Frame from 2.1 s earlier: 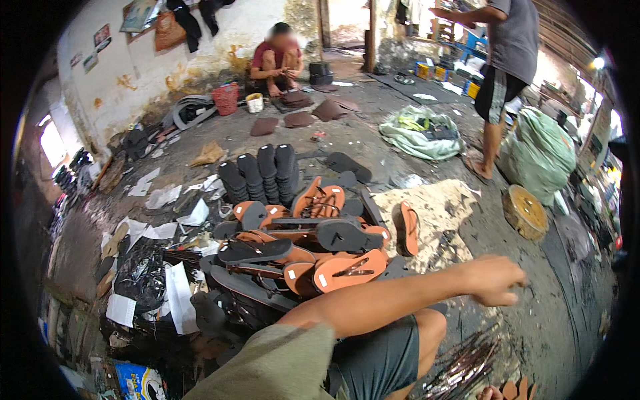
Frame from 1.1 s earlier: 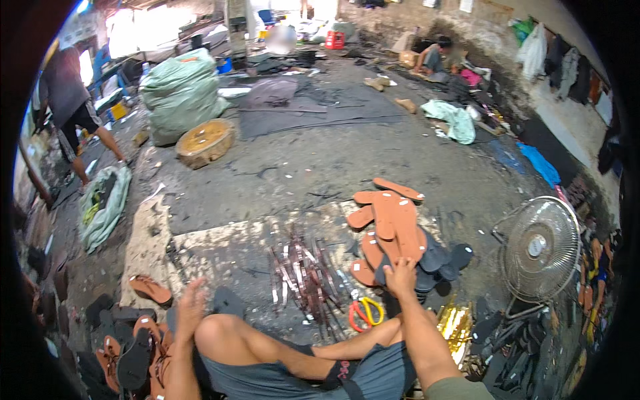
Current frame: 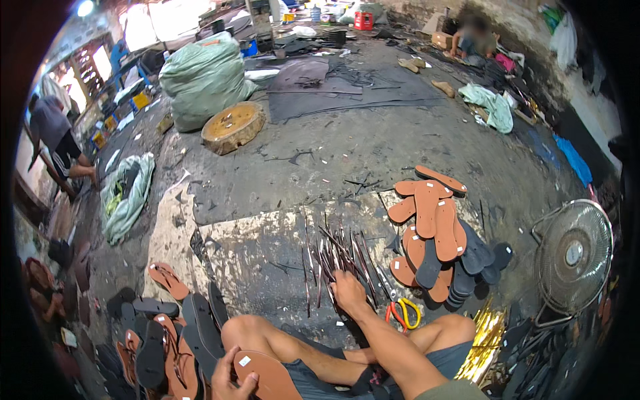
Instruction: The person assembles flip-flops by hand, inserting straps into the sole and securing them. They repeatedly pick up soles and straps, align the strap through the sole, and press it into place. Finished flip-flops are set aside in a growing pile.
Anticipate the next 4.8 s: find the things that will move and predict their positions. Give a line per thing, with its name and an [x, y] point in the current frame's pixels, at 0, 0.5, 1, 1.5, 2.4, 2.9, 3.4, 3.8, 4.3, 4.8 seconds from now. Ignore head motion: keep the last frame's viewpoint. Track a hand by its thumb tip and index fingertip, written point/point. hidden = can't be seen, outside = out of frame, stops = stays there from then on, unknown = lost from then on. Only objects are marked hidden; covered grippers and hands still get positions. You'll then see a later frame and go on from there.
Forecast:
brown flip-flop sole with black underside: [265, 378] [275, 387] [275, 387] [275, 387] [275, 387] [275, 387] [282, 392] [298, 380] [323, 358] [333, 345]
thin dark brown strap: [336, 268] [346, 283] [343, 293] [305, 339] [349, 330] [339, 334] hidden hidden hidden hidden
left hand: [255, 375]/[235, 348] [330, 291]/[329, 270] [309, 286]/[311, 274] [288, 333]/[286, 318] [330, 319]/[335, 305] [334, 342]/[334, 326] [272, 378]/[244, 345] [279, 367]/[275, 350] [317, 360]/[310, 338] [325, 358]/[321, 329]
right hand: [332, 281]/[338, 273] [363, 309]/[365, 304] [377, 285]/[379, 279] [321, 273]/[329, 267] [372, 323]/[368, 306] [348, 352]/[350, 338] outside outside [329, 371]/[337, 364] [335, 352]/[341, 345]

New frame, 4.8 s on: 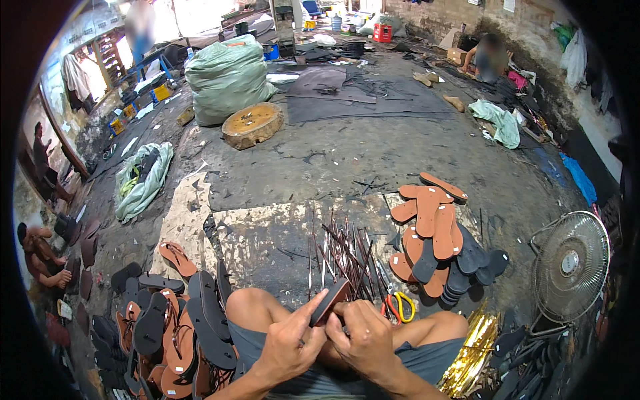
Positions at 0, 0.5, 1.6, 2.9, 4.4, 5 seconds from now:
brown flip-flop sole with black underside: [330, 303] [336, 294] [367, 288] [323, 302] [319, 288] [311, 287]
thin dark brown strap: hidden hidden [310, 320] [334, 323] [371, 290] [369, 293]
left hand: [321, 324]/[320, 293] [328, 320]/[330, 288] [314, 300]/[316, 273] [330, 316]/[324, 292] [316, 315]/[315, 295] [297, 315]/[291, 289]
right hand: [331, 317]/[337, 310] [340, 310]/[345, 303] [357, 308]/[347, 298] [338, 309]/[345, 302] [324, 315]/[329, 306] [315, 309]/[325, 294]

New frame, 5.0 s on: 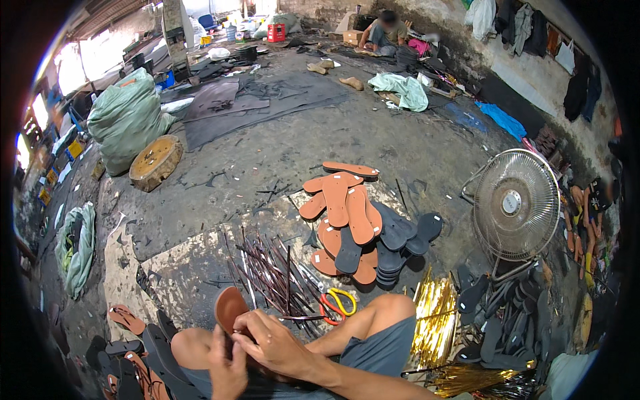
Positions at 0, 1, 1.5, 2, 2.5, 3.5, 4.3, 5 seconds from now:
brown flip-flop sole with black underside: [232, 314] [165, 389] stops
brown flip-flop sole with black underside: hidden [210, 385] [194, 385] [194, 385] [194, 385] outside [214, 345] [228, 341]
thin dark brown strap: hidden [271, 267] [232, 337] [225, 342] [246, 330] hidden hidden hidden
left hand: [231, 345]/[216, 321] [201, 377]/[175, 355] [186, 323]/[186, 310] [184, 338]/[184, 327] [237, 334]/[236, 323] [223, 388]/[207, 370] [238, 354]/[220, 325] [230, 340]/[228, 324]
right hand: [238, 336]/[241, 320] [274, 281]/[280, 278] [249, 341]/[246, 338] [283, 256]/[286, 254] [264, 331]/[255, 316] outside [237, 346]/[243, 338] [250, 339]/[249, 331]

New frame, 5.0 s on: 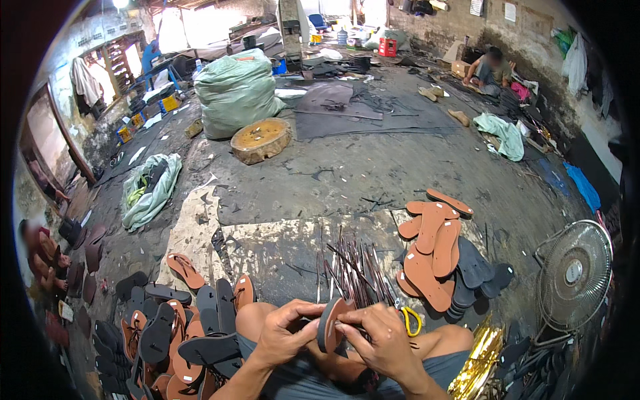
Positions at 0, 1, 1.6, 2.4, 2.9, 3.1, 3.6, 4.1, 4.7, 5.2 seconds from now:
brown flip-flop sole with black underside: [333, 325] [347, 306] [297, 299] [320, 311] [324, 308] [334, 304] [343, 307] [320, 301] [324, 315] [332, 340]
thin dark brown strap: hidden [287, 341] [320, 318] [329, 342] [335, 343] [334, 337] [332, 321] [329, 306] [336, 319] [342, 346]
left hand: [317, 325]/[323, 310] [287, 321]/[292, 307] [287, 286]/[284, 271] [327, 316]/[329, 310] [331, 318]/[314, 284] [342, 322]/[325, 280] [336, 328]/[331, 302] [309, 304]/[306, 283] [281, 301]/[284, 294] [303, 345]/[299, 297]
right hand: [343, 328]/[346, 321] [351, 313]/[345, 311] [358, 327]/[378, 320] [343, 313]/[352, 311] [342, 310]/[349, 304] [326, 326]/[332, 317] [337, 329]/[345, 321] [350, 327]/[361, 305] [357, 353]/[351, 350] [360, 354]/[352, 347]

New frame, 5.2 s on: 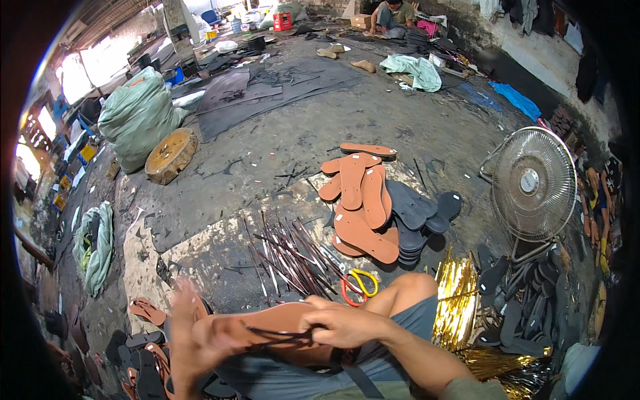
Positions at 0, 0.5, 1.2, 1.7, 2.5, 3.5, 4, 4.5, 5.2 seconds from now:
brown flip-flop sole with black underside: [272, 333] [227, 307] [183, 283] [194, 276] [159, 364] stops
brown flip-flop sole with black underside: [365, 238] [365, 238] [365, 238] [365, 238] [357, 230] [246, 375] [246, 375] [246, 375] [251, 357]
scissors with red and yellow handles: [350, 279] [349, 277] [340, 257] [293, 334] [323, 255] stops
thin dark brown strap: [280, 338] [200, 309] [164, 283] [179, 285] hidden [163, 359] stops
thin dark brown strap: hidden hidden hidden hidden hidden [227, 333] [220, 329] [250, 314] hidden
left hand: [250, 346]/[225, 301] [217, 314]/[213, 289] [165, 283]/[165, 267] [187, 279]/[170, 267] [142, 364]/[118, 354] [182, 322]/[187, 315] [199, 335]/[202, 323] [250, 324]/[245, 312] [241, 363]/[213, 336]
right hand: [314, 337]/[304, 332] [292, 273]/[304, 255] [343, 263]/[353, 248] [292, 354]/[295, 334] [365, 252]/[368, 236] [263, 339]/[257, 335] [272, 263]/[274, 260] [263, 322]/[254, 308] outside

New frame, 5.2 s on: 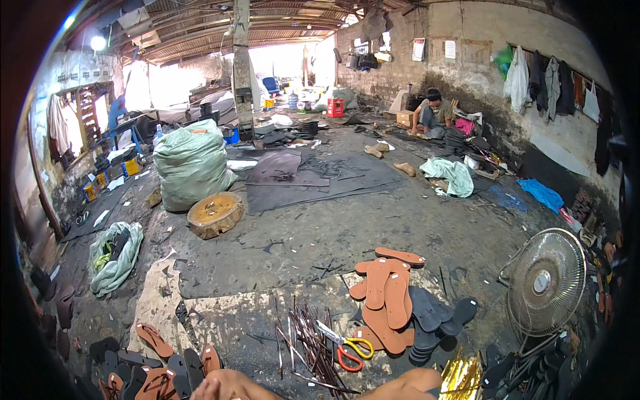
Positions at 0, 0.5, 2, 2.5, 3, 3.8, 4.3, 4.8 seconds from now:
brown flip-flop sole with black underside: outside [271, 399] [295, 374] [308, 372] [287, 384] [279, 383] [282, 383] [286, 379]
thin dark brown strap: hidden hidden [318, 364] outside outside outside outside outside
left hand: outside/[230, 386] [257, 391]/[249, 378] [276, 386]/[272, 381] outside/[308, 392] [244, 361]/[256, 354] [284, 384]/[284, 376] [291, 389]/[283, 376] [297, 385]/[270, 358]
right hand: outside outside [312, 383]/[299, 389] [318, 379]/[313, 379] [309, 391]/[301, 388] [305, 384]/[308, 381] [301, 383]/[312, 383] [295, 384]/[301, 376]

